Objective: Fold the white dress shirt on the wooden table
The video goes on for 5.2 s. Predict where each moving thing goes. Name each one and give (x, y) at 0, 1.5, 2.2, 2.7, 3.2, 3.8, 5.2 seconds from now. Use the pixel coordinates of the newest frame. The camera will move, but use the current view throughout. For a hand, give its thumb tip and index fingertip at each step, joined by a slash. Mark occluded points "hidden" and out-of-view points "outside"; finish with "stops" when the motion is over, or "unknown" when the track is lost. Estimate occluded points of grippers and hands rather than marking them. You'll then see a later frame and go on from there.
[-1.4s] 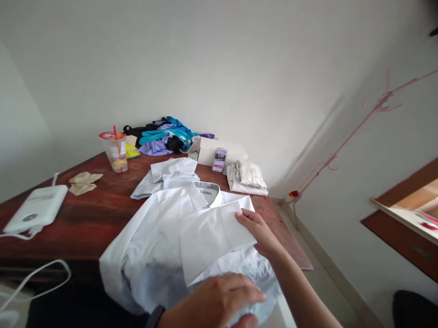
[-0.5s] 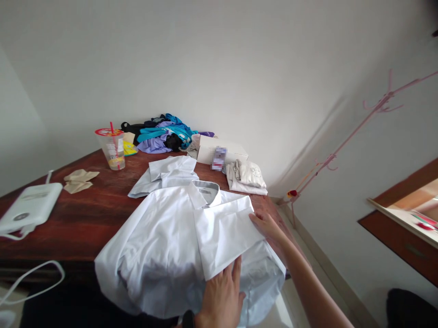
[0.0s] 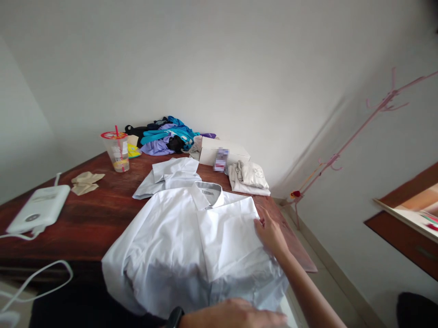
white dress shirt: (194, 244) (198, 244) (201, 247) (203, 249) (195, 250) (198, 252) (204, 254)
left hand: outside/(289, 327) (230, 263)/(222, 221) (150, 266)/(155, 238) (115, 263)/(115, 245) (88, 250)/(84, 252) (146, 227)/(137, 210) (194, 280)/(202, 274)
right hand: (257, 220)/(255, 209) (234, 229)/(236, 213) unknown

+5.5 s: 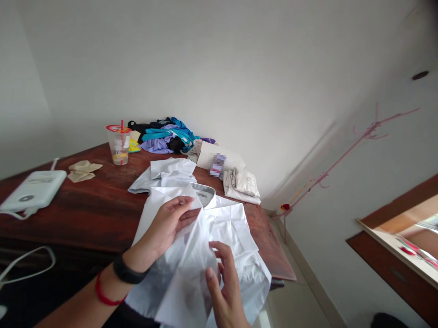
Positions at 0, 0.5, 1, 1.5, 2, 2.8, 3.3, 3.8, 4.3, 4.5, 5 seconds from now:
white dress shirt: (195, 252) (197, 250) (198, 249) (201, 250) (203, 250) (206, 252) (205, 251) (202, 250) (205, 252) (203, 252) (201, 252)
left hand: (196, 203)/(191, 202) (199, 204)/(202, 201) (185, 258)/(193, 241) (182, 270)/(187, 235) (191, 236)/(195, 215) (186, 271)/(195, 233) (147, 263)/(158, 254) (141, 268)/(160, 255) (176, 231)/(183, 220) (182, 234)/(187, 215) (185, 239)/(189, 217)
right hand: (208, 268)/(211, 246) (188, 292)/(190, 255) (267, 233)/(263, 234) (308, 244)/(303, 241) (313, 257)/(311, 253) (295, 238)/(296, 247) (265, 228)/(262, 233) (229, 237)/(231, 253) (244, 237)/(242, 247) (246, 239)/(245, 243) (226, 242)/(224, 230)

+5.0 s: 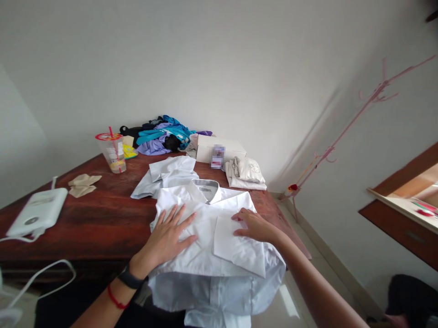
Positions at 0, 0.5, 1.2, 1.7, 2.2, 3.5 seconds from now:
white dress shirt: (212, 246) (204, 246) (207, 245) (209, 245) (212, 245) (193, 220)
left hand: (194, 236)/(196, 214) (165, 213)/(177, 205) (172, 220)/(177, 220) (159, 225)/(151, 208) (171, 204)/(162, 191) (157, 207)/(159, 193)
right hand: (235, 233)/(232, 222) (217, 205)/(222, 207) (225, 228)/(223, 216) (245, 220)/(249, 209) unknown

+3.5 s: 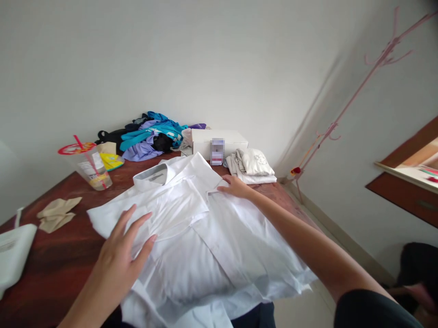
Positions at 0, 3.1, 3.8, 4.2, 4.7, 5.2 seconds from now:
white dress shirt: (202, 237) (187, 251) (182, 245) (182, 245) (181, 233) (177, 232)
left hand: (154, 234)/(153, 214) (195, 224)/(213, 202) (207, 197)/(198, 184) (208, 193)/(203, 180) (194, 187)/(197, 176) (186, 181)/(187, 171)

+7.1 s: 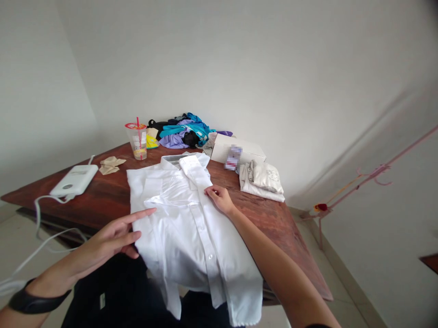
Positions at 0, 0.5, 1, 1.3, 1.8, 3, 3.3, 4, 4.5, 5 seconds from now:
white dress shirt: (188, 228) (183, 229) (180, 229) (177, 232) (174, 233) (177, 231) (184, 225) (195, 222) (203, 222) (207, 226)
left hand: (143, 231)/(152, 211) (123, 281)/(140, 259) (131, 267)/(164, 251) (132, 258)/(172, 246) (130, 278)/(167, 258) (142, 254)/(161, 241) (126, 212)/(143, 195) (158, 161)/(161, 164) (182, 171)/(181, 170) (179, 161)/(179, 164)
right hand: (208, 189)/(205, 193) (200, 197)/(196, 198) (146, 308)/(171, 299) (132, 300)/(173, 298) (143, 321)/(170, 309) (188, 254)/(186, 246) (202, 241)/(194, 227) (218, 246)/(209, 253) (210, 260)/(217, 273) (238, 303)/(245, 319)

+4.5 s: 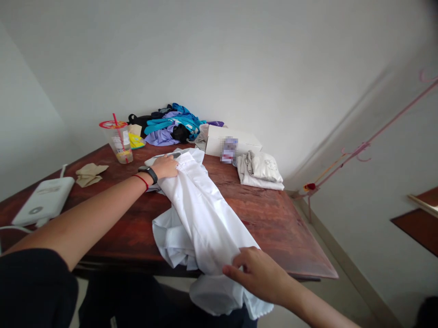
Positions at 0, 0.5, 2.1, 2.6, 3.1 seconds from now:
white dress shirt: (209, 226) (214, 230) (212, 230) (211, 236) (212, 232)
left hand: (177, 171)/(176, 170) (172, 162)/(172, 164) (141, 155)/(145, 159) (141, 157)/(143, 163) (181, 160)/(183, 161)
right hand: (223, 269)/(232, 280) (257, 307)/(266, 321) unknown

